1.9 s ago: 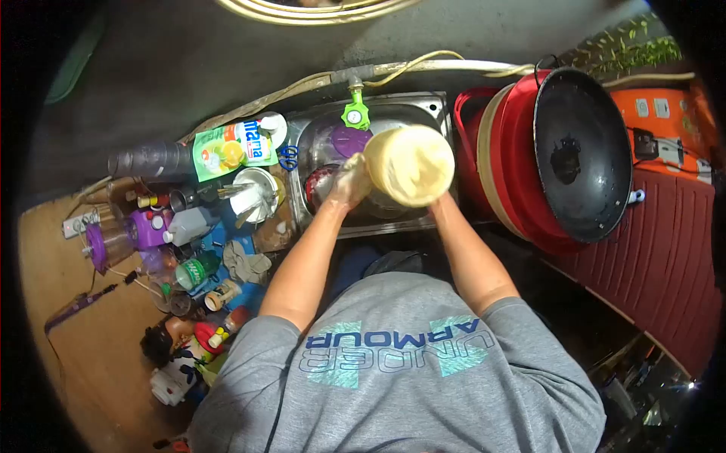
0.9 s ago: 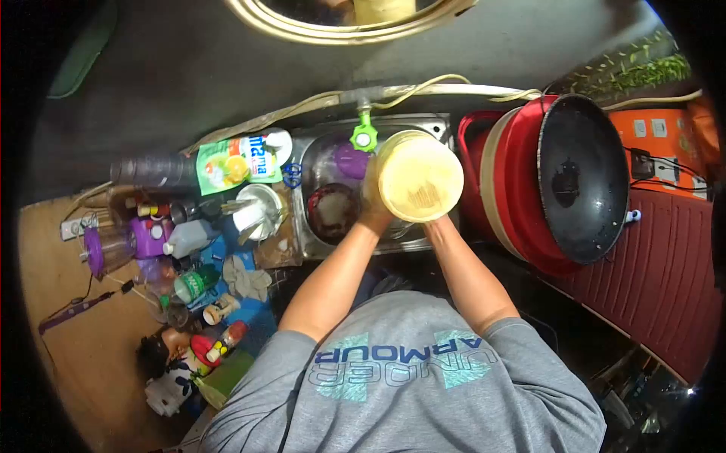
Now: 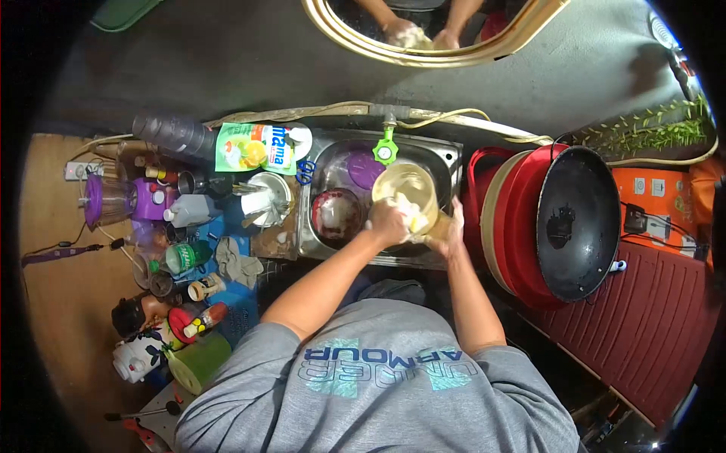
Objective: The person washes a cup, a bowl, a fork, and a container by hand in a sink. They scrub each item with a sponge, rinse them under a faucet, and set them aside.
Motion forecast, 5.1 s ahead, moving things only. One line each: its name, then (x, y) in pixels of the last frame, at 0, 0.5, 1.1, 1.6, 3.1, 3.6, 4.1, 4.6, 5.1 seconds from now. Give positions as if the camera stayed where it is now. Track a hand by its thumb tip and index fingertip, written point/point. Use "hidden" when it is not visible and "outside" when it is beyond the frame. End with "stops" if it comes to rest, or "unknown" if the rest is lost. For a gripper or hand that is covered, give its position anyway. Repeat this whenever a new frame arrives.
translucent yellowish plastic container: (405, 195) (409, 206) (418, 206) (419, 173) stops
round purple lid: (364, 168) (364, 168) (364, 168) (378, 178) (344, 222) (360, 207) (410, 206) (438, 259) (430, 251)
soapy yellow sponge: (413, 217) (417, 234) (378, 198) (361, 183) hidden (363, 216) (414, 202) (463, 238) (454, 223)
left hand: (422, 215)/(412, 213) (429, 234)/(420, 229) (386, 179)/(393, 188) (364, 158)/(355, 152) (274, 189)/(274, 187) (361, 226)/(375, 216) (423, 222)/(431, 194) (460, 245)/(476, 233) (455, 234)/(465, 223)
right hand: (450, 195)/(422, 194) (433, 206)/(428, 203) (439, 208)/(437, 207) (438, 217)/(433, 215) (358, 226)/(353, 215) (376, 229)/(363, 190) (404, 223)/(408, 191) (453, 246)/(461, 228) (447, 240)/(449, 233)

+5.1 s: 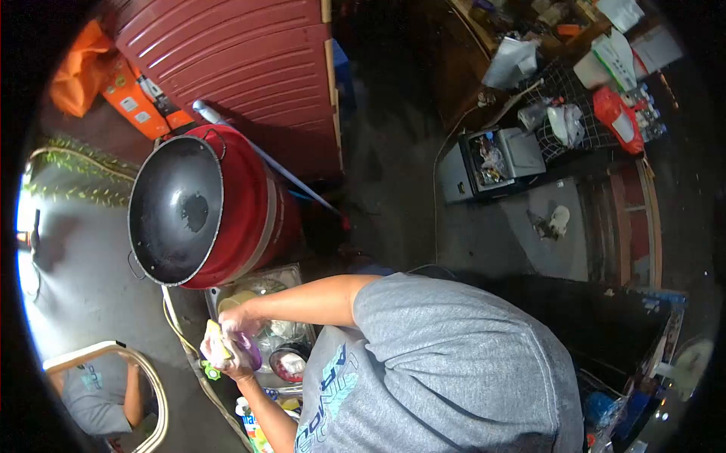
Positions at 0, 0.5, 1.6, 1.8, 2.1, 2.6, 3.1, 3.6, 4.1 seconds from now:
round purple lid: (244, 349) (240, 343) (222, 361) (223, 355) (219, 349) (222, 353) (220, 356) (240, 356) (215, 358)
soapy yellow sponge: (217, 341) (213, 349) (212, 352) (205, 349) (204, 340) (201, 345) (199, 352) (212, 341) (210, 359)
left hand: (224, 335)/(215, 329) (216, 334)/(212, 327) (209, 356)/(204, 350) (203, 345)/(195, 340) (200, 337)/(194, 334) (193, 343)/(188, 340) (194, 346)/(185, 343) (214, 344)/(207, 337) (206, 362)/(200, 357)
right hand: (229, 342)/(224, 342) (234, 341)/(230, 341) (226, 353)/(211, 356) (224, 347)/(207, 347) (226, 344)/(207, 341) (221, 342)/(209, 345) (211, 346)/(194, 342) (225, 345)/(206, 347) (218, 351)/(203, 348)

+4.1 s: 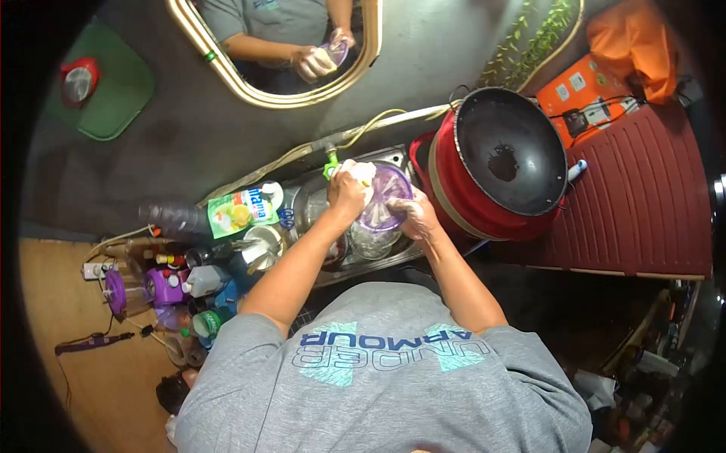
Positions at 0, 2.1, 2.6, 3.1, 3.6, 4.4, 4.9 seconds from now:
round purple lid: (383, 196) (289, 214) (354, 207) (349, 192) (363, 196) (334, 203) (372, 181)
soapy yellow sponge: (363, 178) (296, 232) (265, 246) stops
left hand: (369, 178)/(373, 171) (284, 222)/(280, 225) (295, 205)/(277, 195) (335, 160)/(336, 171) (360, 179)/(358, 175) (331, 195)/(329, 189) (362, 167)/(367, 171)
right hand: (392, 200)/(385, 177) (277, 212)/(275, 223) (368, 202)/(367, 201) (354, 198)/(351, 191) (369, 202)/(368, 200) (340, 187)/(344, 168) (366, 226)/(360, 210)

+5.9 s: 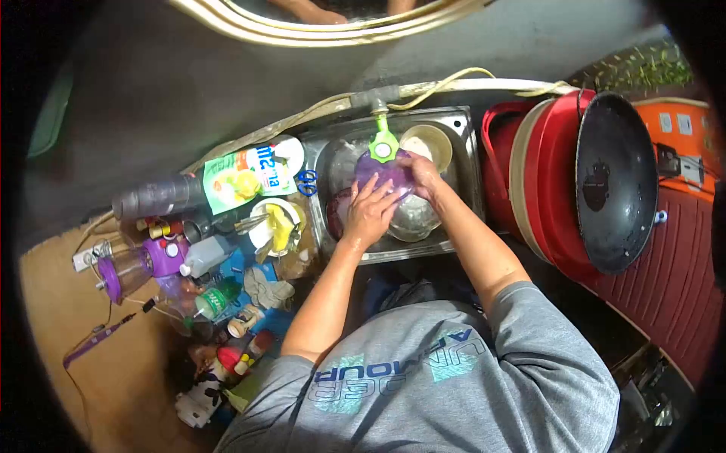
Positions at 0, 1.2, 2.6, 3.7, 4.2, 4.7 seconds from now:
translucent yellowish plastic container: (425, 148) (411, 162) (395, 167) (402, 169) (411, 176) (392, 168)
round purple lid: (383, 174) (455, 207) (456, 233) (455, 237) (456, 237) (464, 228)
left hand: (392, 201)/(396, 189) (410, 183)/(408, 181) (425, 173)/(415, 178) (367, 164)/(375, 165) (410, 155)/(409, 161) (396, 192)/(398, 188)
right hand: (396, 155)/(390, 150) (472, 202)/(477, 203) (471, 223)/(471, 202) (470, 227)/(472, 209) (472, 229)/(472, 209) (482, 218)/(483, 199)

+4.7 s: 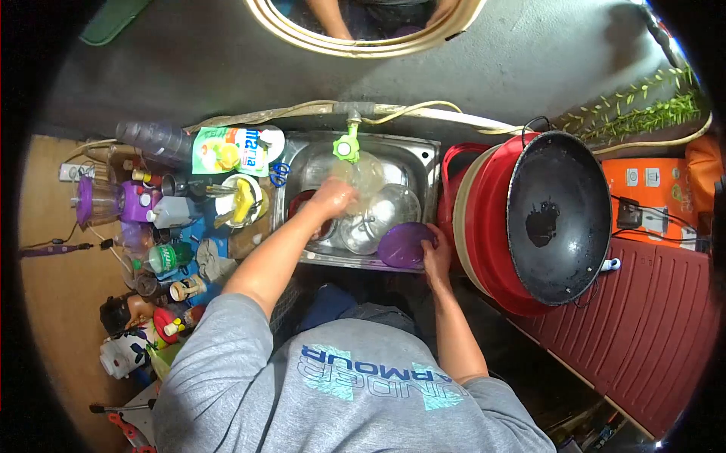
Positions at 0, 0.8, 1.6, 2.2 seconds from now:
translucent yellowish plastic container: (356, 181) (357, 174) (346, 211) (333, 227)
round purple lid: (407, 246) (405, 237) (375, 187) (380, 181)
left hand: (352, 198)/(355, 196) (361, 195)/(363, 190) (313, 180)/(334, 182) (295, 204)/(310, 202)
right hand: (426, 239)/(431, 222) (418, 231)/(422, 216) (372, 189)/(369, 181) (390, 188)/(388, 184)

